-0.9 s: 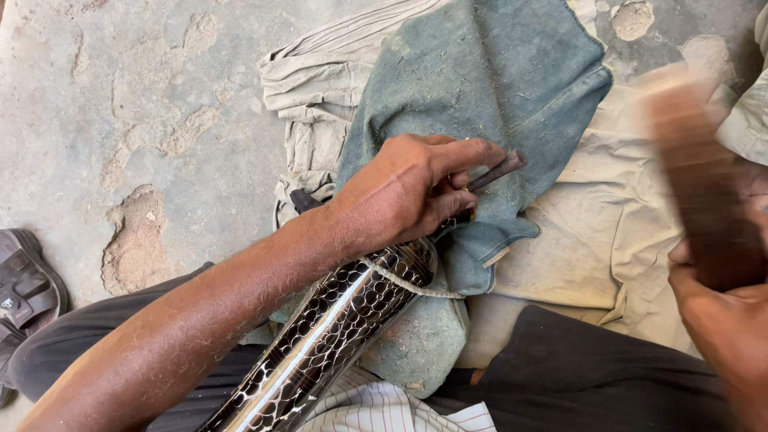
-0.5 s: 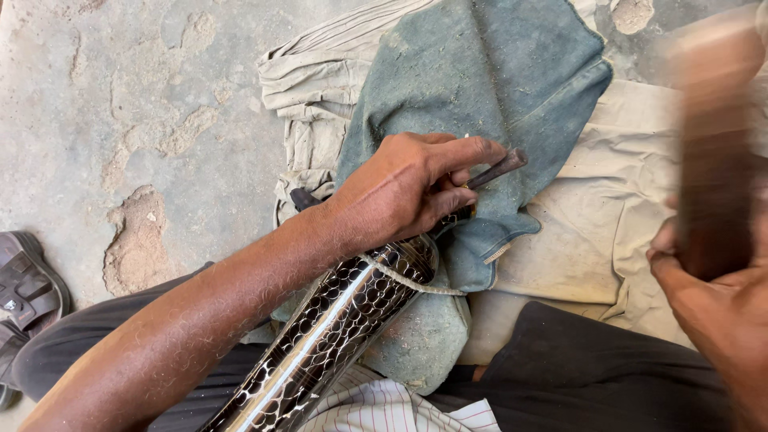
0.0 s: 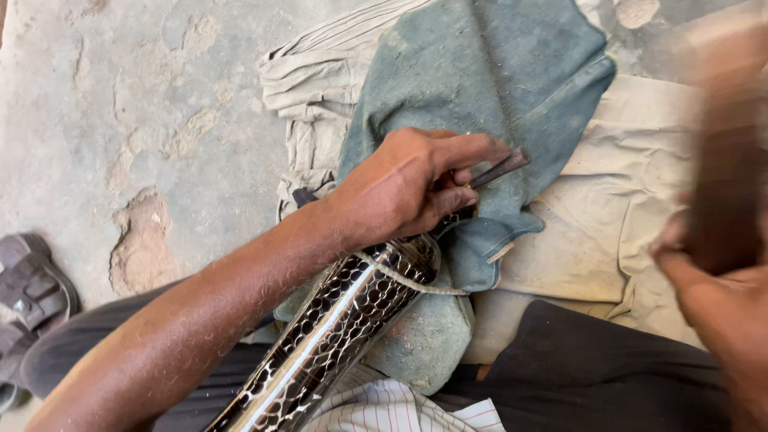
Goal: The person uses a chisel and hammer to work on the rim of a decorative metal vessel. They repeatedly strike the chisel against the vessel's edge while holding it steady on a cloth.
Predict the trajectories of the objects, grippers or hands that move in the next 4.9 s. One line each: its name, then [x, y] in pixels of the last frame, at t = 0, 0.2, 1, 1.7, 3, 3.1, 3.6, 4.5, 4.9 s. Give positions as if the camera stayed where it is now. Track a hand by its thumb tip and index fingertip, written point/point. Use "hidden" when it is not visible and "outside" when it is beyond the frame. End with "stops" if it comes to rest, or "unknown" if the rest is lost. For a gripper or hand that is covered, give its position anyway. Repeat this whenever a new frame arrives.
black and gold patterned metal vase: [335, 326] [335, 326] [335, 326] [335, 326] [338, 313] [340, 314] [352, 325] [345, 311] [345, 311]
small metal chisel: [496, 172] [494, 173] [438, 163] [480, 176] [271, 335] [273, 341] [279, 366] [432, 134] [454, 146]
wooden mallet stick: [727, 174] [640, 203] [689, 225] [735, 193] [569, 295] [577, 294] [584, 303] [577, 284] [689, 190]
left hand: [475, 196]/[509, 147] [471, 202]/[508, 151] [428, 198]/[432, 174] [468, 212]/[462, 184] [258, 362]/[300, 330] [266, 363]/[300, 340] [310, 417]/[304, 316] [431, 172]/[419, 163] [446, 187]/[469, 130]
right hand: [661, 241]/[692, 198] [670, 246]/[696, 221] [620, 280]/[639, 251] [666, 251]/[683, 236] [535, 318]/[540, 284] [539, 317]/[546, 284] [545, 324]/[552, 290] [536, 318]/[556, 269] [604, 280]/[642, 223]

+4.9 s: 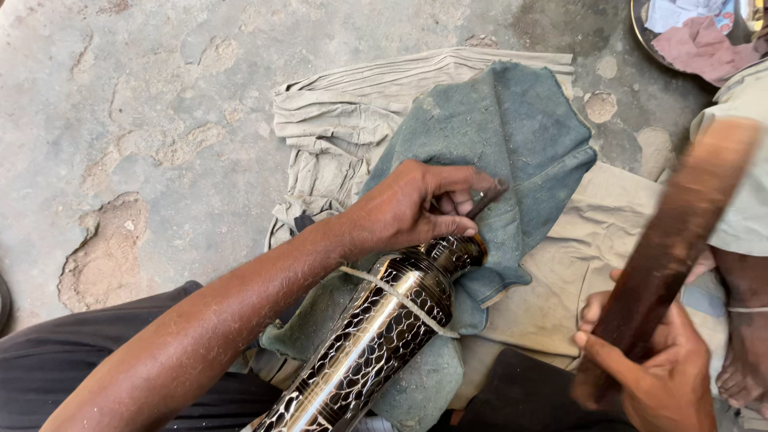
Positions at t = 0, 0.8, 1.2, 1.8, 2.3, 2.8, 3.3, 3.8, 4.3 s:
small metal chisel: [484, 200] [485, 199] [488, 199] [487, 200] [484, 202] [482, 204] [482, 196] [495, 209] [507, 213]
wooden mallet stick: [664, 262] [606, 213] [632, 221] [610, 220] [606, 225] [657, 207] [727, 241] [709, 292] [681, 214]
left hand: [473, 234]/[498, 189] [471, 231]/[496, 188] [473, 230]/[497, 188] [471, 232]/[500, 188] [471, 230]/[502, 188] [468, 228]/[499, 188] [471, 226]/[493, 184] [482, 237]/[500, 199] [489, 244]/[525, 200]
right hand: [593, 330]/[625, 284] [645, 268]/[645, 232] [658, 270]/[657, 237] [649, 274]/[654, 249] [637, 281]/[640, 252] [653, 280]/[655, 241] [667, 271]/[678, 288] [661, 277]/[681, 252] [662, 292]/[668, 258]

